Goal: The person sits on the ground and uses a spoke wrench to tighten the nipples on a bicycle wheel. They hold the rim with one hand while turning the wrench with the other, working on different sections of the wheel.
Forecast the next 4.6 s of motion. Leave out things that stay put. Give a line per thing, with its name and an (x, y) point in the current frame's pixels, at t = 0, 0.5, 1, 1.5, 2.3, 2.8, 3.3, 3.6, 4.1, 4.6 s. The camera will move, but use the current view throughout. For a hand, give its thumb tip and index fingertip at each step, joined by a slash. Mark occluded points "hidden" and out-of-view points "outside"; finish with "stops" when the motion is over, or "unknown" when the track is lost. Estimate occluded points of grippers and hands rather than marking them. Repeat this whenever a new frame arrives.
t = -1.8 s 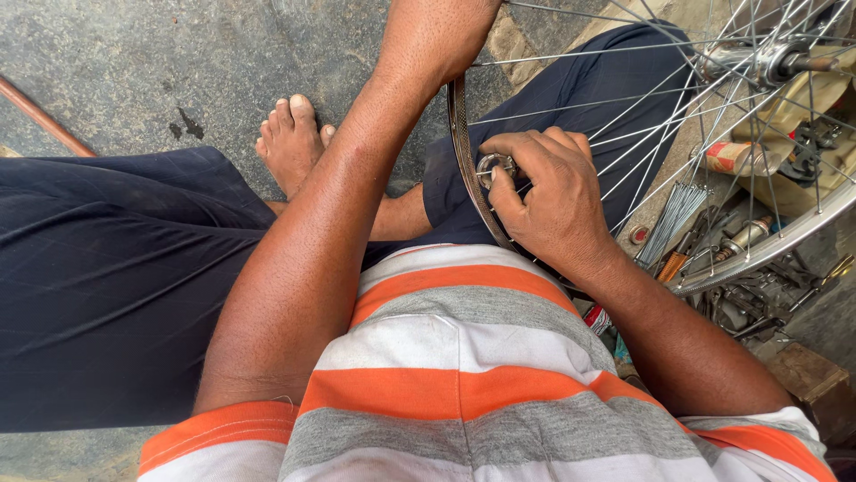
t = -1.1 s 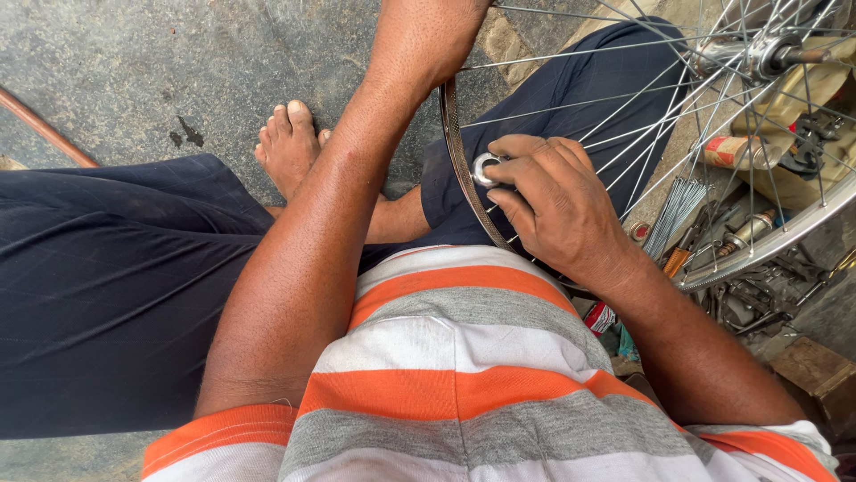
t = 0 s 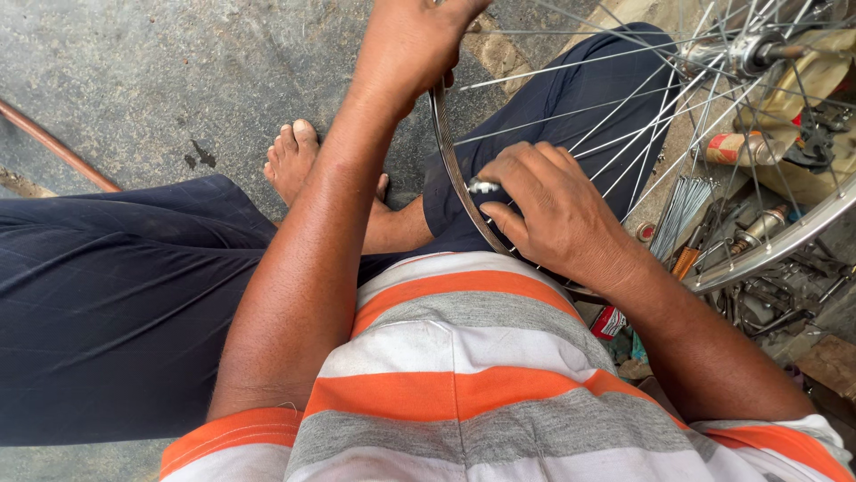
spoked bicycle wheel: (733, 56) (728, 59) (718, 82) (710, 83) (729, 77) (711, 87) (707, 86) (708, 88) (714, 82) (720, 78)
round metal spoke wrench: (484, 187) (515, 163) (494, 193) (496, 188) (493, 187) (482, 179) (483, 188) stops
left hand: outside/(462, 15) outside outside outside outside outside outside outside outside outside
right hand: (488, 216)/(490, 182) (511, 191)/(523, 166) (488, 186)/(501, 182) (498, 181)/(497, 171) (499, 191)/(499, 167) (495, 176)/(484, 161) (487, 189)/(485, 172) (484, 183)/(493, 184) (491, 215)/(500, 194) (484, 218)/(491, 192)

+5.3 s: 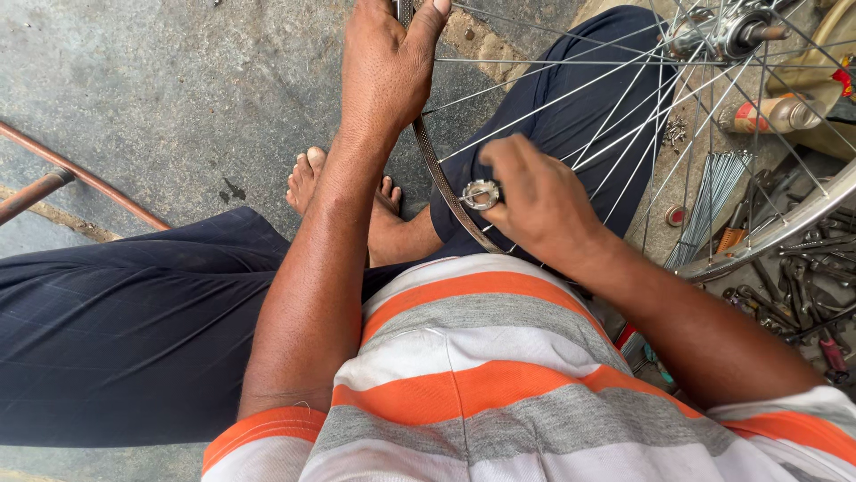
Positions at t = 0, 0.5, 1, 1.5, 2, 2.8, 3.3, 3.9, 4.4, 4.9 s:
right hand: (476, 202)/(489, 171) (476, 200)/(485, 169) (472, 202)/(481, 168) (476, 197)/(480, 164) (478, 205)/(485, 172) (484, 220)/(483, 189) (479, 215)/(483, 182) (481, 195)/(477, 174) stops

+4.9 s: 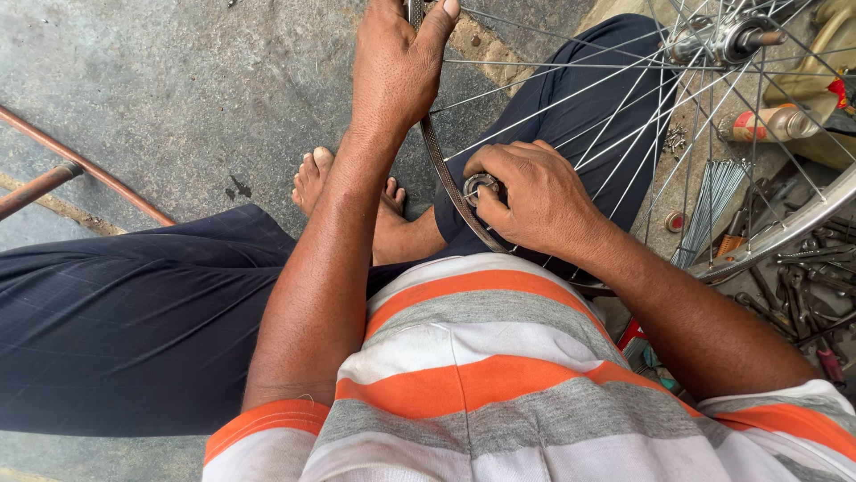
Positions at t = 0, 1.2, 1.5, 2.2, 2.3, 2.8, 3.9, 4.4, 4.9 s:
spoked bicycle wheel: (714, 42) (718, 45) (713, 42) (698, 45) (685, 45) (684, 46) (692, 39) stops
round metal spoke wrench: (481, 190) (487, 168) (492, 146) (473, 186) (469, 188) stops
left hand: (449, 7)/outside (452, 8)/outside (451, 9)/outside (449, 9)/(426, 9) (449, 7)/(426, 5) (446, 7)/(423, 1) (450, 13)/(429, 9) (450, 11)/(432, 21) (448, 11)/(436, 17)
right hand: (485, 193)/(476, 176) (491, 178)/(494, 165) (498, 151)/(496, 129) (482, 182)/(468, 159) (479, 199)/(470, 176) (476, 207)/(461, 177) (471, 187)/(459, 155) (460, 196)/(456, 171) (467, 192)/(457, 171)

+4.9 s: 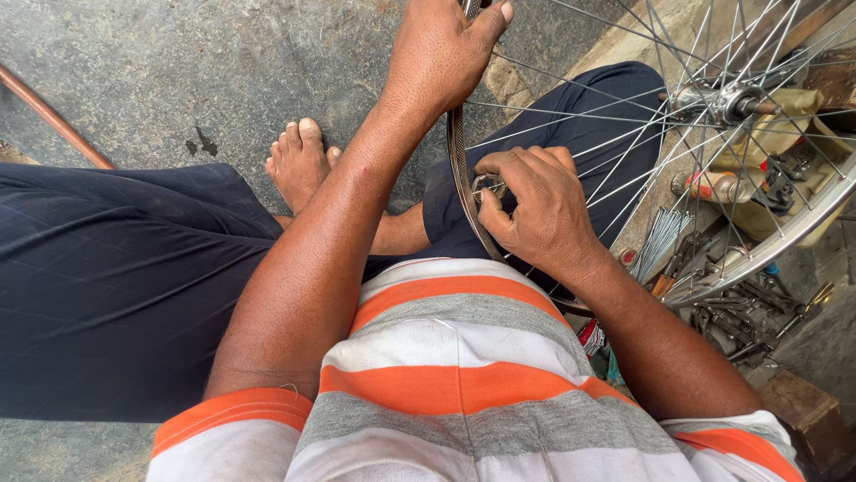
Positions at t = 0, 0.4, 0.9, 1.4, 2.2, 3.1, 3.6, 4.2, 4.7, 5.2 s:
round metal spoke wrench: (488, 189) (490, 187) (489, 188) (519, 217) (498, 200) (501, 199) stops
left hand: (502, 13)/(483, 15) (500, 12)/(477, 21) (502, 15)/(479, 13) outside (506, 9)/outside (507, 4)/(480, 12) (511, 2)/outside (510, 6)/outside (511, 7)/outside (513, 9)/outside
right hand: (488, 195)/(483, 172) (492, 207)/(499, 183) (487, 216)/(493, 195) (533, 239)/(526, 217) (503, 200)/(498, 180) (509, 209)/(503, 186) (501, 227)/(506, 188) (507, 223)/(514, 197) stops

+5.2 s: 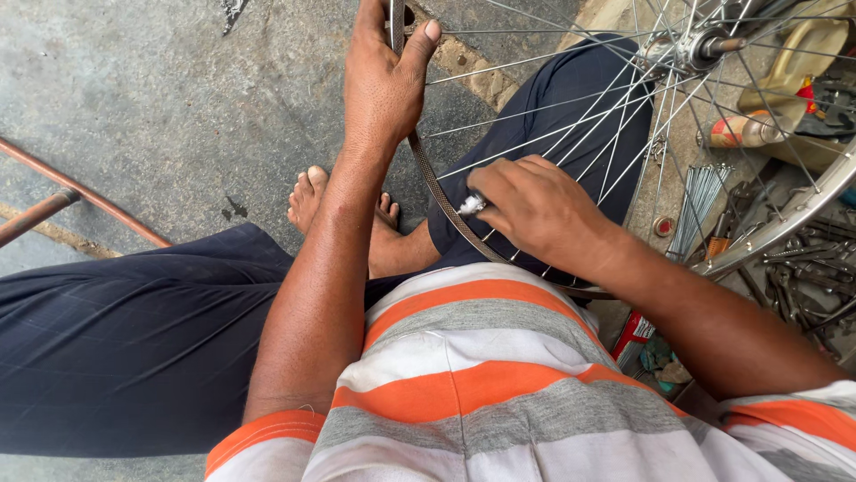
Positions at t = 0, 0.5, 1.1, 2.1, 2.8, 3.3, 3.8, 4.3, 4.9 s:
round metal spoke wrench: (472, 205) (474, 207) (470, 210) (471, 212) (473, 207) (515, 189) (475, 208) stops
left hand: (436, 30)/outside (437, 30)/outside (440, 28)/outside (443, 31)/(414, 2) (439, 29)/(411, 8) (436, 22)/(412, 11) (433, 21)/(417, 17) (432, 26)/(415, 20) (432, 25)/(415, 25)
right hand: (479, 225)/(477, 197) (479, 224)/(476, 194) (481, 220)/(477, 194) (482, 215)/(475, 196) (486, 236)/(479, 200) (522, 210)/(528, 201) (469, 200)/(474, 194) (475, 198)/(481, 196) (480, 215)/(477, 192)

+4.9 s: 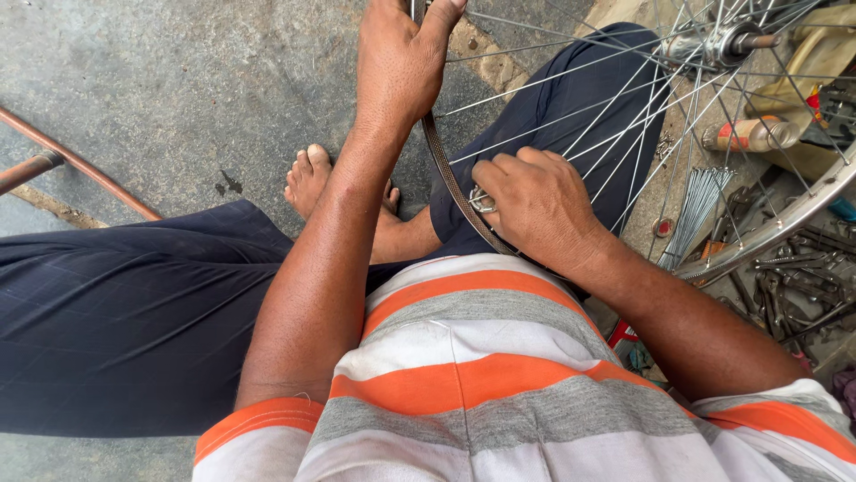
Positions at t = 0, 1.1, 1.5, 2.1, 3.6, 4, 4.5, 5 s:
right hand: (486, 206)/(486, 181) (490, 222)/(489, 193) (492, 215)/(487, 185) (488, 215)/(490, 190) (495, 225)/(491, 197) (492, 219)/(495, 199) (485, 198)/(486, 185) (492, 218)/(495, 203)

